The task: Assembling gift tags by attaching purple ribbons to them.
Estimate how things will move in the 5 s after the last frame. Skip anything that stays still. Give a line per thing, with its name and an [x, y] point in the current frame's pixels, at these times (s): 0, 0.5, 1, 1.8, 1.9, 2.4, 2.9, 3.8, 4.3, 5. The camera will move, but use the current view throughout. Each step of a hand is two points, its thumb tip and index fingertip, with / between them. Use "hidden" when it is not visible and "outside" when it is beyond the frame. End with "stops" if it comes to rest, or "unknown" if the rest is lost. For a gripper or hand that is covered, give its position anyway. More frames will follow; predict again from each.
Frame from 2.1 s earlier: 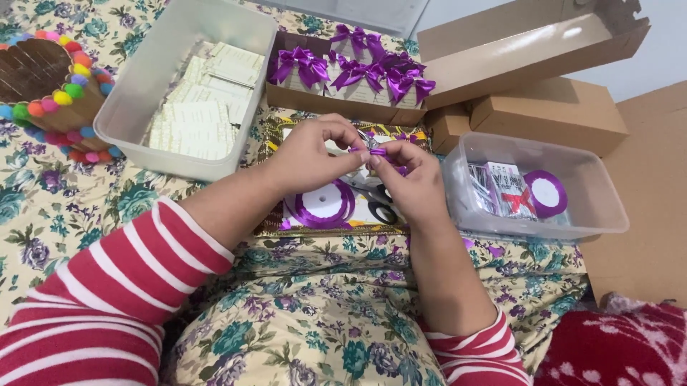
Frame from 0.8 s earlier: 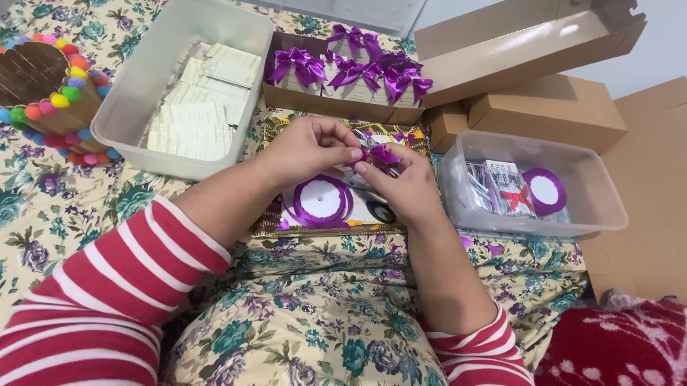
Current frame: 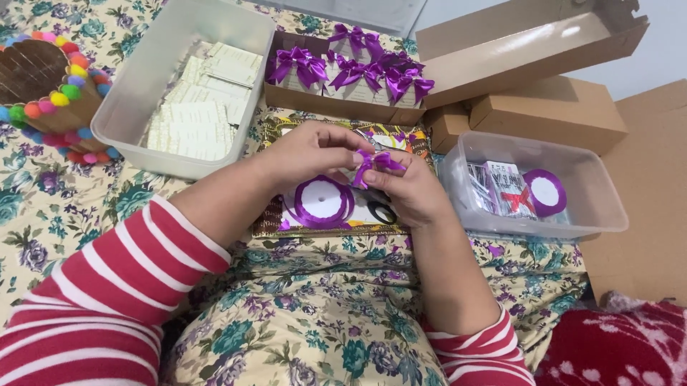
purple ribbon bow: [372, 163] [366, 151] [366, 153] [366, 145] [367, 143] [365, 145] [364, 146] [361, 146] [364, 150] [335, 117]
left hand: [363, 161]/[372, 151] [365, 159]/[364, 155] [359, 159]/[363, 131] [365, 151]/[365, 124] [365, 147]/[363, 118] [362, 149]/[367, 117] [363, 149]/[371, 115] [353, 134]/[358, 100] [362, 152]/[370, 108] [329, 114]/[341, 92]
right hand: [354, 177]/[361, 169] [354, 171]/[357, 167] [354, 175]/[354, 172] [368, 164]/[371, 162] [368, 158]/[362, 159] [358, 163]/[359, 166] [364, 160]/[366, 160] [358, 166]/[363, 168] [353, 173]/[358, 175] [360, 147]/[354, 137]

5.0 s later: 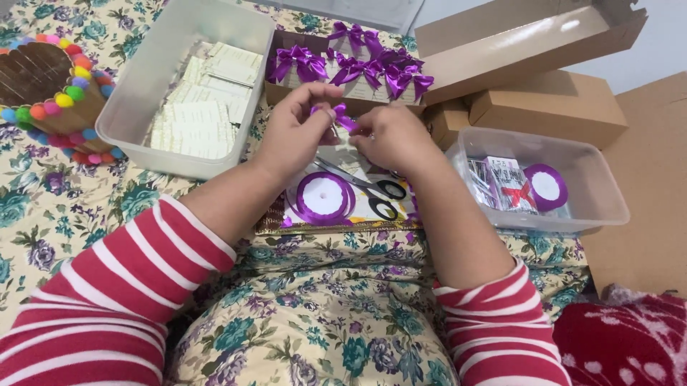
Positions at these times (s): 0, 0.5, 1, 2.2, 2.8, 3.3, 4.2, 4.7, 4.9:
purple ribbon bow: [335, 115] [334, 112] [334, 118] [337, 168] stops
cream paper gift tag: [343, 159] [343, 159] [338, 156] [340, 113] [329, 107] [319, 97] [326, 112] stops
metal hole punch: [383, 161] [383, 161] [383, 161] [383, 161] [371, 141] [371, 116] [371, 125] stops
left hand: [329, 112]/[340, 90] [323, 106]/[337, 90] [328, 110]/[342, 93] [340, 129]/[344, 120] [332, 109]/[329, 110] [326, 109]/[316, 87] [329, 123]/[326, 98] stops
right hand: [360, 144]/[354, 135] [337, 165]/[339, 133] [342, 134]/[340, 122] [359, 99]/[358, 101] [383, 156]/[385, 152] [392, 148]/[357, 126] [385, 151]/[376, 153] stops

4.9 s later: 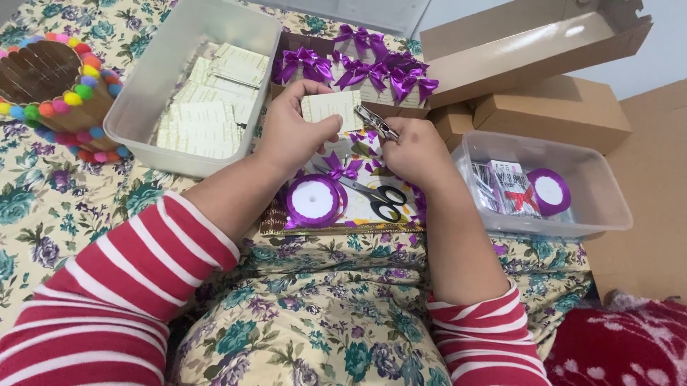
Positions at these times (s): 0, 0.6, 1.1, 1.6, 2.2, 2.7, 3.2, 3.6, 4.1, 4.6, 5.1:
purple ribbon bow: [342, 168] [342, 168] [342, 168] [342, 167] [376, 110] [384, 102] [380, 106] [378, 110] [374, 110] [363, 122] [360, 127]
cream paper gift tag: [332, 110] [331, 111] [335, 105] [327, 109] [348, 139] [350, 150] [351, 153] [352, 154] [352, 148] [351, 151] [345, 152]
metal hole punch: [377, 124] [376, 124] [372, 142] [378, 145] [388, 150] stops
left hand: [335, 124]/[331, 98] [335, 122]/[331, 99] [324, 107]/[320, 102] [324, 105]/[316, 72] [348, 130]/[345, 117] [354, 140]/[351, 127] [359, 141]/[356, 129] [358, 142]/[356, 129] [354, 142]/[350, 128] [354, 141]/[349, 120] [356, 128]/[354, 121]
right hand: [391, 151]/[382, 155] [393, 148]/[385, 152] [384, 146]/[389, 138] [345, 182]/[331, 163] [385, 116]/[387, 99] [393, 106]/[394, 94] [389, 112]/[389, 101] [387, 115]/[389, 103] [383, 111]/[382, 102] [372, 119]/[368, 111] [392, 103]/[374, 107]

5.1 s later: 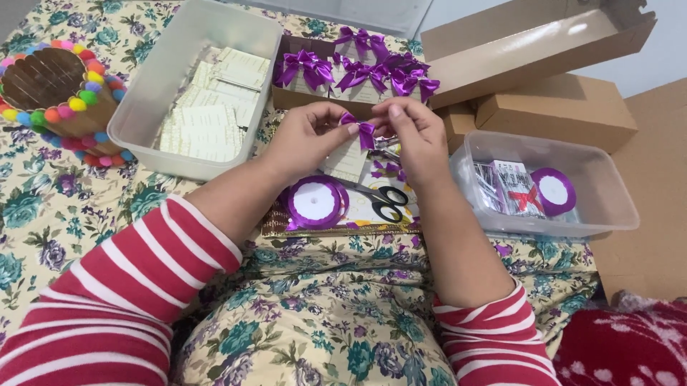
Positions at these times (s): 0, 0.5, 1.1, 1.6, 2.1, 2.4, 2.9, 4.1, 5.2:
cream paper gift tag: [346, 153] [348, 156] [345, 164] [353, 169] [352, 168] [351, 167] [348, 161] [347, 164] [337, 161]
left hand: [356, 129]/[354, 122] [358, 138]/[361, 131] [357, 132]/[357, 129] [356, 136]/[354, 136] [350, 139]/[356, 133] [348, 137]/[356, 129] [357, 138]/[357, 125] [360, 143]/[363, 109] [352, 133]/[347, 84]
right hand: [392, 104]/[374, 108] [366, 123]/[375, 98] [360, 134]/[358, 129] [356, 140]/[358, 131] [363, 140]/[365, 129] [363, 138]/[360, 131] [376, 122]/[368, 116] [370, 127]/[367, 131] [359, 138]/[355, 137]

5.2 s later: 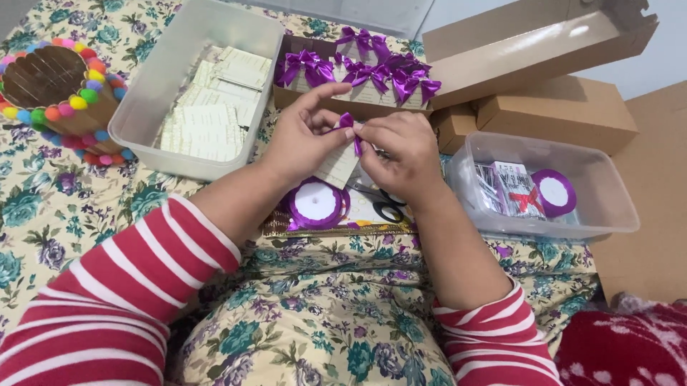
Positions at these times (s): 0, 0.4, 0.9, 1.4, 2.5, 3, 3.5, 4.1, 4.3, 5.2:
purple ribbon bow: [350, 129] [358, 121] [352, 125] [348, 125] [376, 105] [366, 39] [353, 71] stops
cream paper gift tag: [338, 162] [345, 154] [347, 158] [343, 155] [360, 132] [360, 68] [346, 89] stops
left hand: [353, 134]/[348, 84] [351, 130]/[343, 71] [351, 127]/[341, 75] [336, 104]/[348, 102] [328, 91]/[336, 92] [348, 128]/[343, 141] [351, 142]/[346, 146] [311, 89]/[328, 94] [312, 90]/[328, 94] [322, 93]/[335, 99]
right hand: [361, 139]/[356, 138] [391, 119]/[373, 100] [357, 139]/[369, 110] [364, 141]/[370, 110] [386, 124]/[390, 100] [386, 56]/[387, 44] [382, 53]/[370, 31] [379, 144]/[368, 138] [346, 174]/[357, 172] [366, 143]/[369, 124]

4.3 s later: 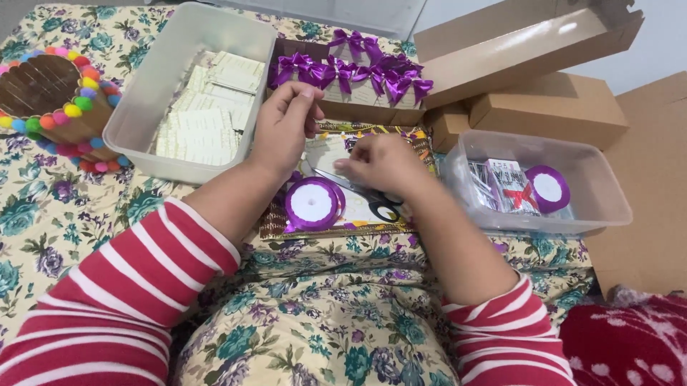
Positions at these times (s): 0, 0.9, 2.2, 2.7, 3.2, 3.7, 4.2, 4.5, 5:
purple satin ribbon with spool: [311, 203] [311, 203] [330, 167] [353, 112] [369, 144] [359, 157] [348, 154] stops
left hand: [306, 92]/[322, 97] [317, 95]/[329, 101] [338, 106]/[348, 133] [342, 119]/[343, 130] [351, 139]/[355, 122] [356, 160]/[362, 139] [357, 155]/[359, 144] [357, 153]/[356, 151] [361, 163]/[362, 144]
right hand: [342, 175]/[353, 173] [361, 143]/[364, 125] [356, 137]/[353, 128] [378, 122]/[367, 115] [381, 128]/[375, 106] [375, 116]/[381, 101] [384, 107]/[389, 98] [371, 110]/[372, 109] [389, 100]/[378, 106]

